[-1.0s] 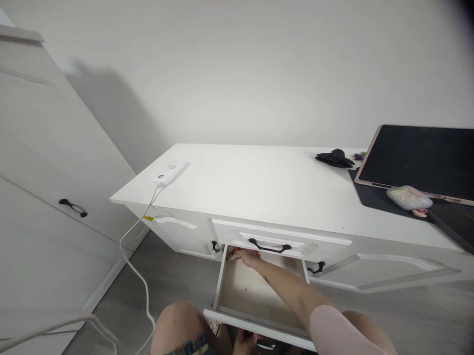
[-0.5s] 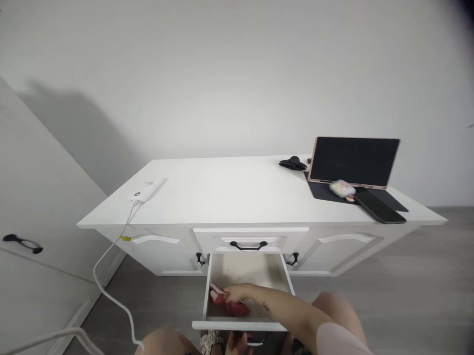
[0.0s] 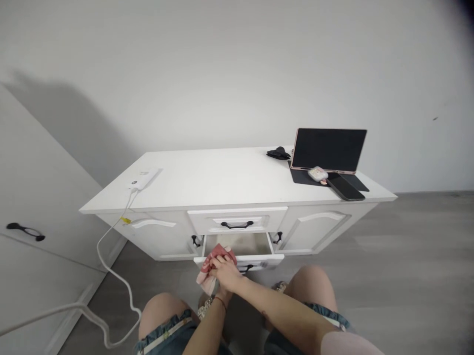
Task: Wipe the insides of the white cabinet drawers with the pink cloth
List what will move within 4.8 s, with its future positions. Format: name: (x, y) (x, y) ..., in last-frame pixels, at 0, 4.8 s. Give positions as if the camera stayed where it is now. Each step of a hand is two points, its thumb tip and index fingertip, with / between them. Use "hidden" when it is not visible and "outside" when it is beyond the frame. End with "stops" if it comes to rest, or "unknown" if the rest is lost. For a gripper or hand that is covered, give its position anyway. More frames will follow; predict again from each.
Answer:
white middle drawer with black handle: (238, 254) (239, 238)
left hand: (231, 260)/(233, 262) (226, 247)/(224, 241)

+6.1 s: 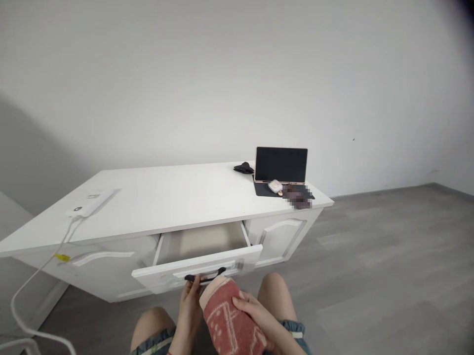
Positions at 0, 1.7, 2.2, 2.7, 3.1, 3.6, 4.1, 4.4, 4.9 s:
pink patterned cloth: (230, 318) (217, 293) (207, 263) (200, 241) (216, 288) (222, 277) (229, 266) (230, 266) (187, 270)
white top drawer with black handle: (200, 260) (204, 287) (204, 292) (206, 290) (203, 289) (208, 285) (207, 280) (201, 264) (206, 257)
left hand: (202, 274)/(198, 276) (200, 320)/(199, 326) (203, 319)/(199, 326) (202, 319)/(198, 335) (203, 322)/(198, 329) (201, 321)/(197, 327) (197, 313)/(198, 320) (197, 285)/(196, 290) unknown
right hand: (232, 299)/(223, 300) (229, 299)/(211, 301) unknown

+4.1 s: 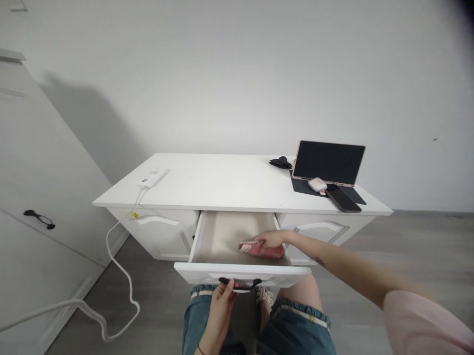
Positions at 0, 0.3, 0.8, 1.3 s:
pink patterned cloth: (261, 249) (266, 248) (223, 244) (222, 255)
white top drawer with black handle: (240, 256) (235, 242) (238, 238) (240, 235)
left hand: (233, 279)/(232, 285) (233, 257)/(231, 261) unknown
right hand: (263, 245)/(255, 246) (283, 251)/(266, 247) (223, 252)/(215, 246) (231, 265)/(222, 260)

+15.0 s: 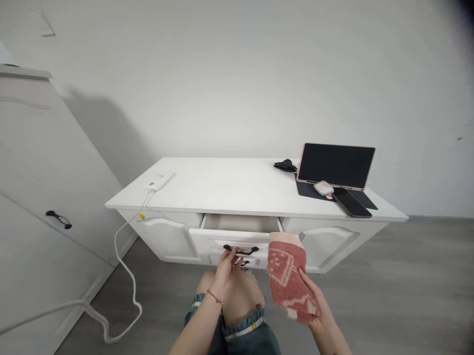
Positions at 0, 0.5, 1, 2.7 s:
white top drawer with black handle: (241, 237) (236, 253) (241, 266) (243, 271)
left hand: (237, 247)/(232, 252) (235, 269)/(232, 272) (234, 289)/(232, 291) (233, 294)/(230, 301)

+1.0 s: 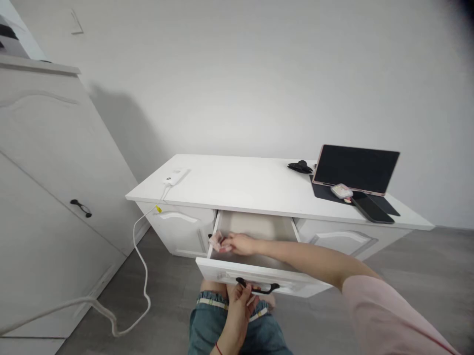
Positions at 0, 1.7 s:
left hand: (252, 284)/(248, 286) (251, 290)/(247, 296)

